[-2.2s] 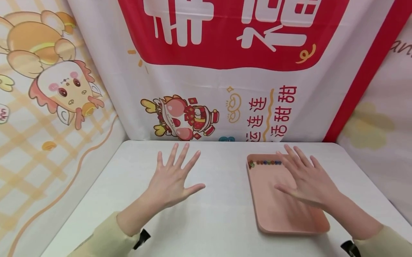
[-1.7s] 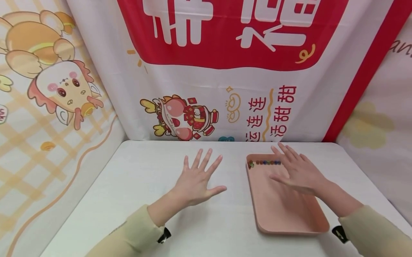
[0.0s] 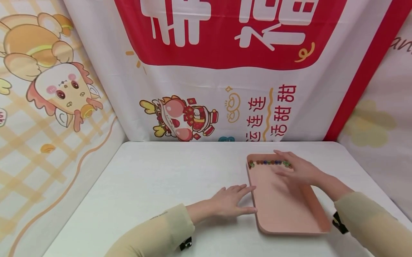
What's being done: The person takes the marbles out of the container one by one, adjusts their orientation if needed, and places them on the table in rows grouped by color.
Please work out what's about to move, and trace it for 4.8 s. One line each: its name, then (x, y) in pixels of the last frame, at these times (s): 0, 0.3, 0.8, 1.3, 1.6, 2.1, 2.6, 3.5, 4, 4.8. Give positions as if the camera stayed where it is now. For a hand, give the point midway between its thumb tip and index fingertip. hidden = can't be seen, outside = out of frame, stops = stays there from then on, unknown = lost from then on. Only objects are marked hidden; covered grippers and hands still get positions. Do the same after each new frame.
right hand: (271, 160) (287, 165) (297, 174) (300, 181) stops

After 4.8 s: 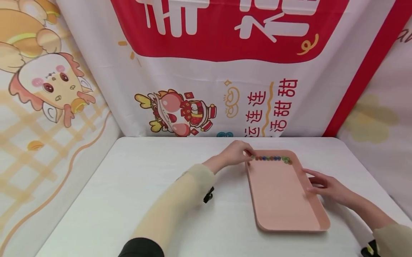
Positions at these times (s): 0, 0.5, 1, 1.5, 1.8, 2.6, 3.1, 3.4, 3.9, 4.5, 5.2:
green glass marble: (252, 158) (234, 154) (209, 152) (189, 153) (184, 155) (181, 162) stops
left hand: (251, 157) (232, 155) (207, 153) (187, 153) (182, 156) (178, 163) (178, 163) (178, 161) (192, 155) (226, 156) (259, 157)

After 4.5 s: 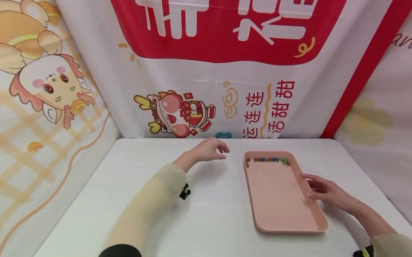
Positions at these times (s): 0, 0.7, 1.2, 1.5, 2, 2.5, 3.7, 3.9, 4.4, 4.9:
green glass marble: (266, 159) (266, 159) (266, 159) (266, 159) (266, 159) (266, 159) (268, 162) (270, 162) (266, 163) (245, 162)
left hand: (225, 156) (257, 157) (266, 161) (266, 160) (266, 160) (266, 161) (266, 163) (268, 163) (264, 163) (243, 162)

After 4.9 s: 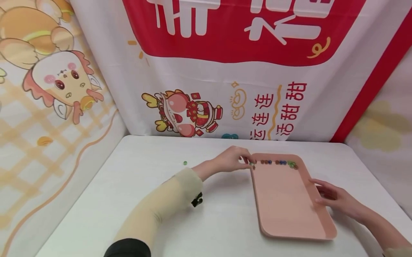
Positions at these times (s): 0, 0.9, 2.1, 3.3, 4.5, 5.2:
green glass marble: (252, 165) (208, 155) (192, 163) stops
left hand: (249, 165) (206, 155) (190, 163) (191, 156) (251, 163) (275, 162)

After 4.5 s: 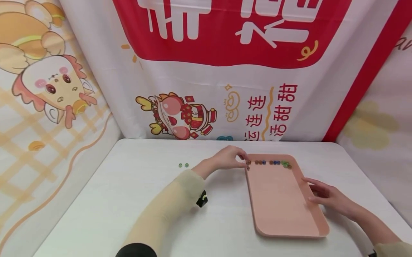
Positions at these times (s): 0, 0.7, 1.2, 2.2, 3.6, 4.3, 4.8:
left hand: (244, 163) (268, 161) (276, 163) (279, 164) (283, 172) stops

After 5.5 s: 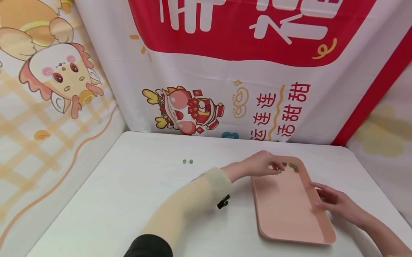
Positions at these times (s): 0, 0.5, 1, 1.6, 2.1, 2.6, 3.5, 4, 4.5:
green glass marble: (279, 171) (261, 166) (236, 156) (222, 151) (207, 153) (200, 157) (199, 161) stops
left hand: (278, 171) (259, 167) (235, 156) (220, 151) (205, 153) (197, 157) (196, 161) (196, 162) (199, 159)

